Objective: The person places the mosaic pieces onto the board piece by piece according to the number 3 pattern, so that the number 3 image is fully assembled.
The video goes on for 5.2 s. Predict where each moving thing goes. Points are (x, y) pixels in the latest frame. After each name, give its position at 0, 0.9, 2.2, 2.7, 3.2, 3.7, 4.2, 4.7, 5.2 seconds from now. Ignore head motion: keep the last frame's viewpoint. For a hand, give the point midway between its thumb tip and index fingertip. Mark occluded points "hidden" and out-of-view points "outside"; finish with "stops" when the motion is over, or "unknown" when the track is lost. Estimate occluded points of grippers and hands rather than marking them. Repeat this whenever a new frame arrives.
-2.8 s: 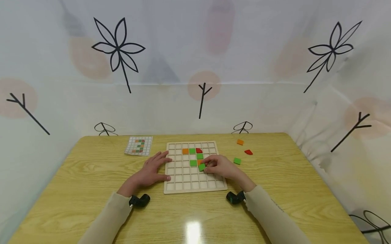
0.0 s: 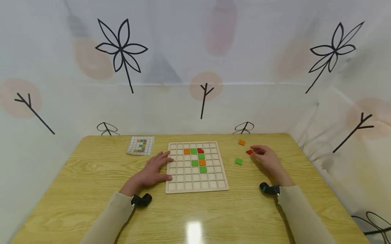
red quarter-circle mosaic tile: (249, 152) (250, 153) (250, 153) (250, 154) (250, 154) (251, 154) (245, 154) (227, 162) (209, 173)
right hand: (257, 151) (256, 153) (256, 155) (256, 155) (256, 155) (256, 154) (249, 156) (232, 164) (213, 175)

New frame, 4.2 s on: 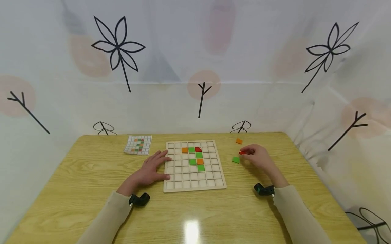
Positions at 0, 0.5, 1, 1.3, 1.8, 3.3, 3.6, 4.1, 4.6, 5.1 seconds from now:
red quarter-circle mosaic tile: (243, 152) (225, 161) (207, 171) (203, 175) stops
right hand: (247, 155) (229, 163) (211, 174) (208, 177) (208, 177) (208, 173) (213, 168) (228, 159) (242, 157) (242, 159)

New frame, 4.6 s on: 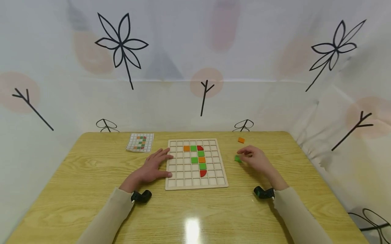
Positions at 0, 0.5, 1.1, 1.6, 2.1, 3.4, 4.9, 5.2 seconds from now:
green square mosaic tile: (238, 159) (238, 158) (238, 159) (238, 158) (238, 159) (239, 158) (207, 170) (202, 171)
right hand: (244, 156) (245, 158) (244, 159) (245, 159) (243, 159) (244, 160) (213, 172) (209, 173)

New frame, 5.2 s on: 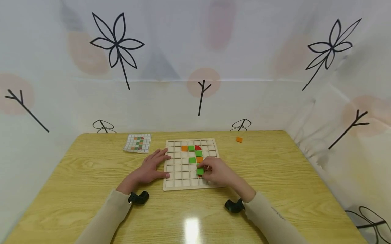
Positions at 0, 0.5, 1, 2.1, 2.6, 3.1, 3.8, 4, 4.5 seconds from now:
right hand: (207, 173) (203, 176) (201, 176) (199, 177) (198, 177) (199, 175) (217, 159) (225, 154) (241, 146)

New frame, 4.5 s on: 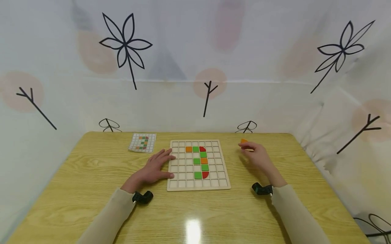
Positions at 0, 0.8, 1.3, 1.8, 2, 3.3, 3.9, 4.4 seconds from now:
orange square mosaic tile: (244, 141) (244, 141) (243, 142) (242, 144) (242, 146) (246, 148) (238, 149) (225, 153)
right hand: (247, 148) (253, 144) (251, 146) (249, 148) (249, 150) (252, 149) (244, 149) (230, 153)

